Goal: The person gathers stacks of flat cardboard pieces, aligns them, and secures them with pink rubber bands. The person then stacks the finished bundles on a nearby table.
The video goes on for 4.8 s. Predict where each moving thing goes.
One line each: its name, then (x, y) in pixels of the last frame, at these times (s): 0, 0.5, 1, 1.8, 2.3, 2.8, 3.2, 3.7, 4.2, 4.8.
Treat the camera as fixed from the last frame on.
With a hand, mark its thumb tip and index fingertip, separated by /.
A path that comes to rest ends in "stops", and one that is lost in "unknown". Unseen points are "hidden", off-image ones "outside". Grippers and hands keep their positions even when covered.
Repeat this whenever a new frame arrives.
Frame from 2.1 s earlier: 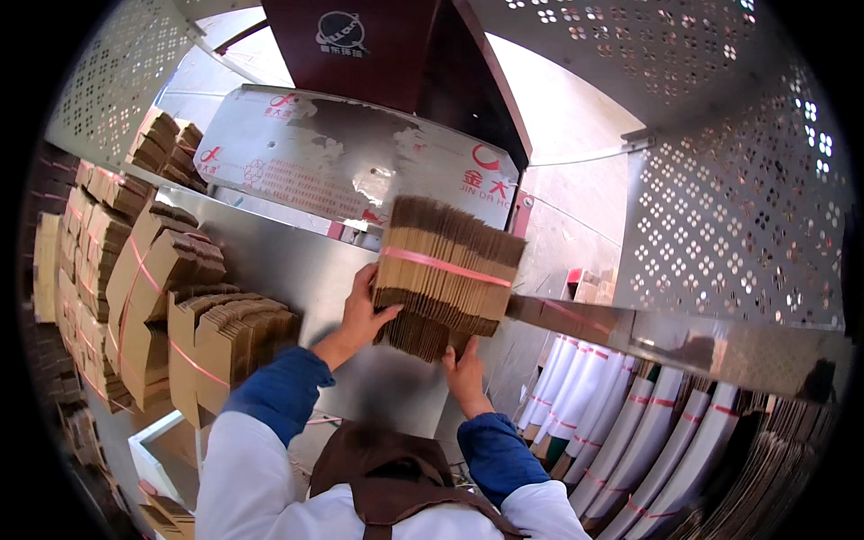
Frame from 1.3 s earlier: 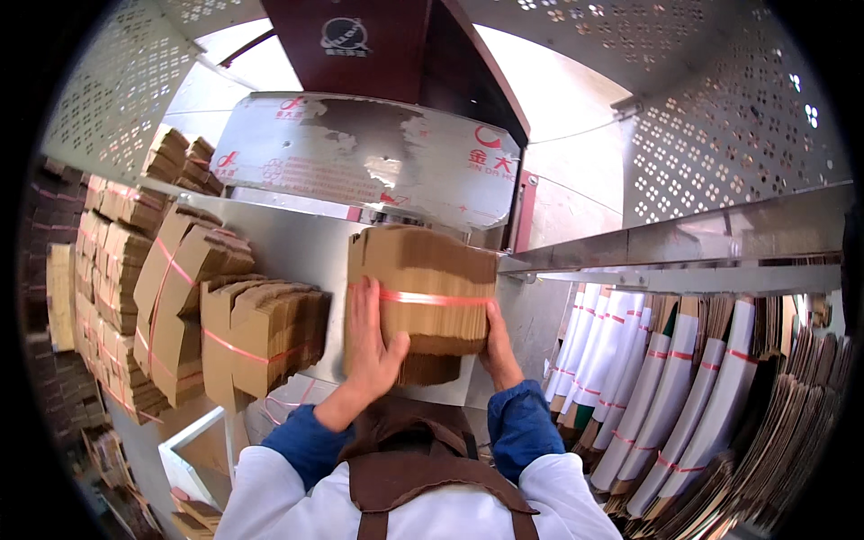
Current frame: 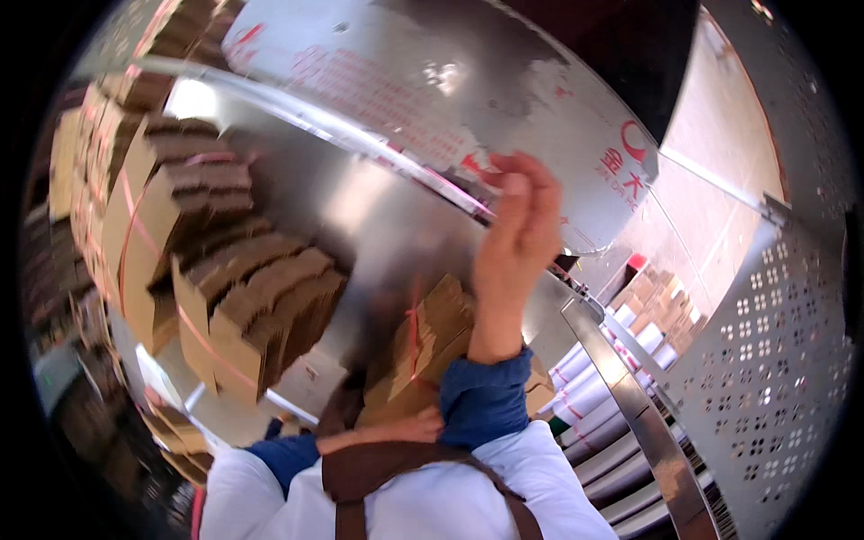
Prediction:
small strapped cardboard bundle: (429, 354) (469, 392) (460, 377) (520, 358) (520, 358) (520, 358) (520, 358) (520, 345) (516, 343) (556, 260)
small strapped cardboard bundle: (254, 313) (254, 313) (254, 313) (259, 307) (296, 297) (343, 305) (362, 308) (359, 299) (362, 292) (381, 194)
left hand: (440, 442)/(454, 430) (427, 412)/(411, 367) (370, 384)/(373, 361) (215, 351)/(181, 314) (244, 310)/(240, 240) (281, 331)/(285, 293) (299, 344)/(303, 315) (290, 320)/(296, 295) (302, 318)/(303, 295) (317, 197)/(317, 173)
right hand: (508, 181)/(509, 162) (577, 332)/(596, 303) (528, 405)/(549, 375) (394, 431)/(413, 406) (294, 374)/(286, 353) (419, 395)/(401, 364) (465, 379)/(448, 356) (559, 374)/(593, 345) (553, 391)/(572, 357) (569, 338)/(566, 318)

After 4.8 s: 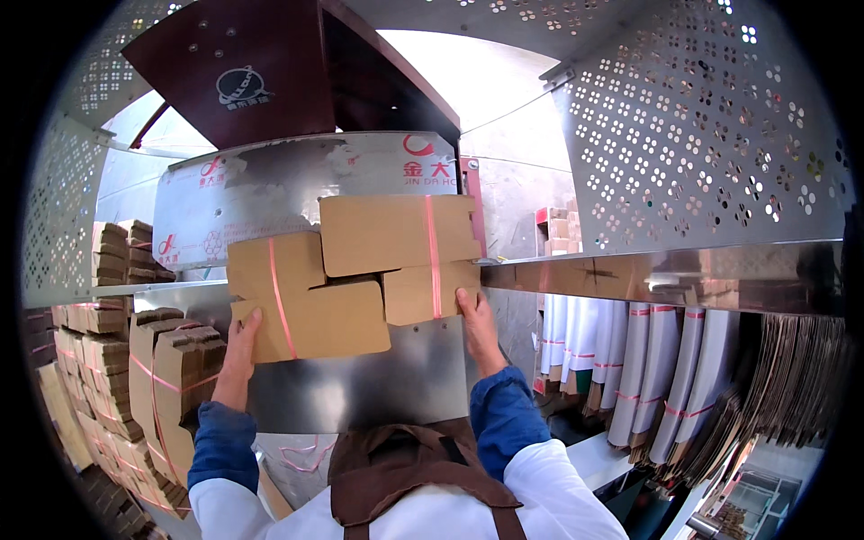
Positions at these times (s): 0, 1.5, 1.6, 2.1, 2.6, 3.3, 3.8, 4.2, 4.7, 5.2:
small strapped cardboard bundle: (405, 252) (416, 230) (417, 226) (410, 227) (415, 223) (415, 236) (405, 245) (391, 259) (340, 278) (378, 275)
small strapped cardboard bundle: (300, 300) (313, 270) (315, 268) (311, 267) (311, 264) (308, 270) (298, 288) (303, 340) (344, 397) (410, 383)
left hand: (255, 312)/(252, 305) (264, 277)/(267, 272) (266, 273)/(269, 270) (271, 271)/(271, 273) (268, 269)/(269, 269) (253, 200)/(262, 202) (365, 191)/(363, 212) (327, 228)/(337, 245) (275, 326)/(301, 328) (354, 331)/(358, 323)
right hand: (461, 291)/(463, 285) (390, 296)/(375, 275) (390, 297)/(375, 275) (384, 302)/(374, 276) (380, 300)/(373, 272) (377, 301)/(370, 272) (396, 323)/(409, 292) (370, 361)/(389, 336) (402, 374)/(424, 334) (457, 348)/(463, 322)

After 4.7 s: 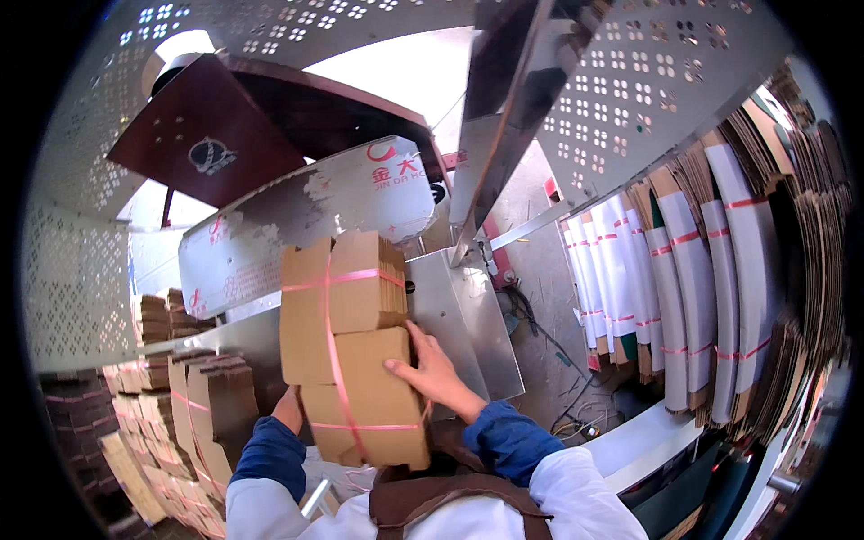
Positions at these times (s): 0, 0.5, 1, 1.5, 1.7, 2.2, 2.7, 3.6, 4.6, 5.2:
small strapped cardboard bundle: (340, 290) (373, 279) (393, 255) (398, 256) (398, 256) (398, 256) (415, 241) (406, 240) stops
small strapped cardboard bundle: (367, 402) (430, 379) (452, 342) (462, 341) (462, 341) (462, 341) (464, 343) (446, 346) stops
cross-strapped double cardboard bundle: (213, 412) (213, 412) (213, 412) (218, 432) (230, 415) (305, 356) (316, 344) (284, 331) (282, 323) (292, 321)
left hand: (290, 344)/(316, 343) (348, 331)/(358, 326) (277, 393)/(244, 365) (220, 443)/(213, 425) (243, 434)/(235, 415) (302, 377)/(284, 359) (308, 383)/(286, 368) (321, 332)/(296, 300) (334, 334)/(310, 300) (334, 335)/(309, 301)
right hand: (392, 363)/(417, 323) (452, 331)/(460, 305) (436, 373)/(441, 341) (270, 470)/(273, 441) (288, 449)/(293, 416) (367, 390)/(382, 362) (485, 306)/(505, 283) (405, 297)/(403, 262) stops

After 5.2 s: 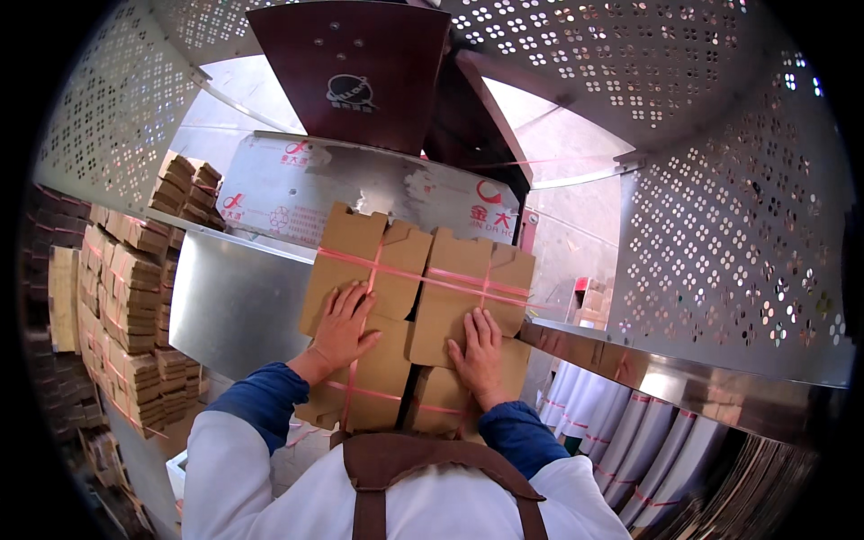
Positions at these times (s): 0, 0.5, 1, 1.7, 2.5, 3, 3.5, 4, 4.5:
small strapped cardboard bundle: (473, 290) (471, 287) (472, 294) (292, 286) (331, 390) (352, 356) (363, 366) (369, 372) (373, 372)
small strapped cardboard bundle: (459, 394) (460, 392) (467, 396) (379, 286) (327, 292) (359, 252) (369, 253) stops
cross-strapped double cardboard bundle: (362, 317) (360, 318) (366, 326) (325, 403) (431, 378) (463, 341) (467, 341) (468, 330) (467, 331)
left hand: (377, 336)/(372, 295) (375, 332)/(371, 295) (372, 270)/(372, 226) (244, 385)/(241, 381) (286, 332)/(287, 318) (320, 284)/(318, 271) (355, 301)/(353, 267) (378, 317)/(382, 283) (384, 317)/(386, 284)
right hand: (455, 343)/(469, 316) (451, 339)/(467, 314) (504, 383)/(533, 378) (400, 285)/(432, 252) (468, 408)/(485, 392) (494, 369)/(520, 354) (463, 330)/(480, 302) (462, 336)/(477, 309) (468, 332)/(480, 306)

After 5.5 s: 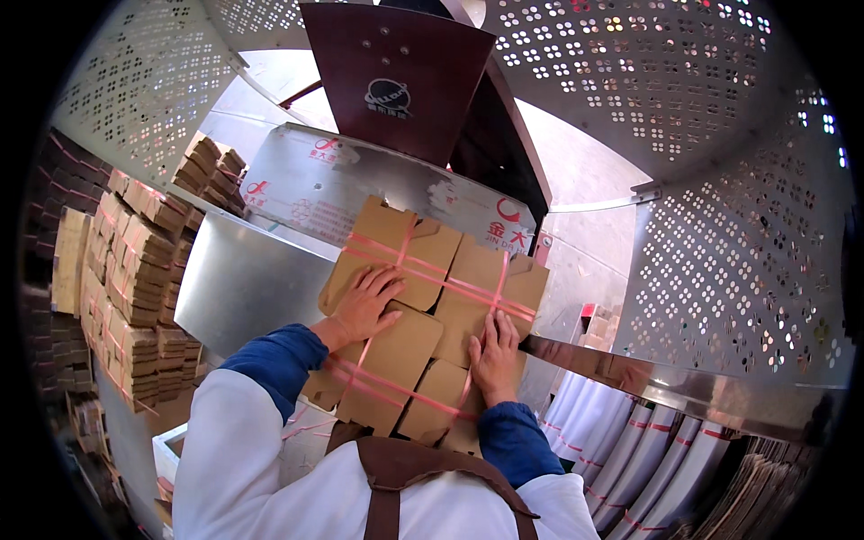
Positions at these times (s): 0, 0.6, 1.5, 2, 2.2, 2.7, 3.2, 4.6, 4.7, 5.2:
small strapped cardboard bundle: (378, 371) (374, 372) (382, 402) (327, 409) (283, 409) (188, 385) (121, 384) (102, 183) (111, 180) (116, 195)
small strapped cardboard bundle: (394, 256) (387, 259) (377, 290) (267, 318) (214, 330) (135, 323) (87, 346) (85, 171) (96, 172) (97, 180)
cross-strapped double cardboard bundle: (479, 344) (480, 347) (478, 369) (373, 347) (307, 343) (180, 314) (109, 301) (118, 132) (125, 137) (132, 143)
left hand: (394, 317)/(403, 284) (317, 256)/(334, 263) unknown
right hand: (474, 341)/(490, 316) (540, 370)/(520, 364) (524, 383)/(501, 379) (439, 352)/(417, 353) (373, 328)/(357, 333) (206, 284)/(207, 298) (132, 271)/(134, 286) (126, 104)/(129, 113) (134, 108)/(137, 115) (145, 118)/(150, 120)

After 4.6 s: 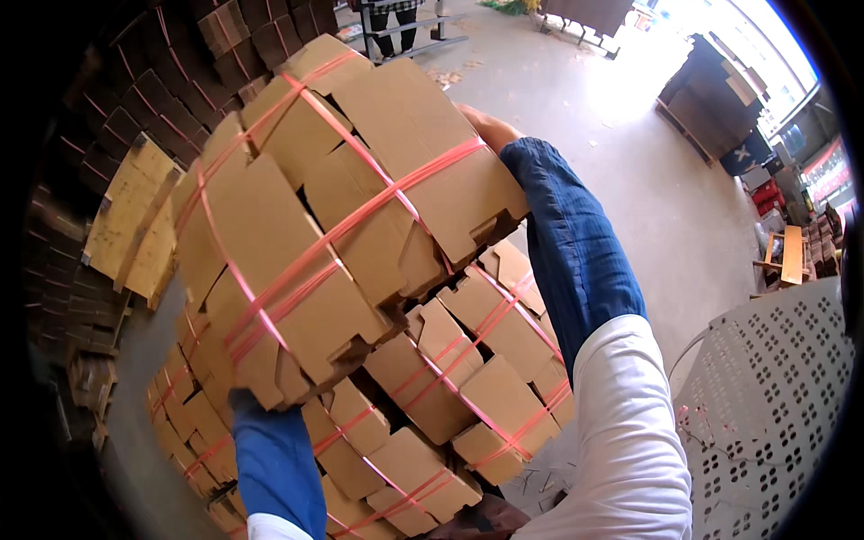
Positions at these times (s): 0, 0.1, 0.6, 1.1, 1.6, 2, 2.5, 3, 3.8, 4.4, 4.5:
small strapped cardboard bundle: (290, 290) (311, 278) (303, 290) (316, 281) (316, 281) hidden hidden hidden hidden hidden hidden
small strapped cardboard bundle: (216, 196) (251, 209) (241, 210) (246, 218) (246, 218) hidden hidden hidden hidden hidden hidden
cross-strapped double cardboard bundle: (382, 169) (392, 189) (379, 191) (330, 201) (330, 201) hidden hidden hidden hidden hidden hidden
right hand: (438, 102)/(419, 124) (441, 125)/(426, 139) (430, 152)/(428, 157) (402, 129)/(382, 147) unknown

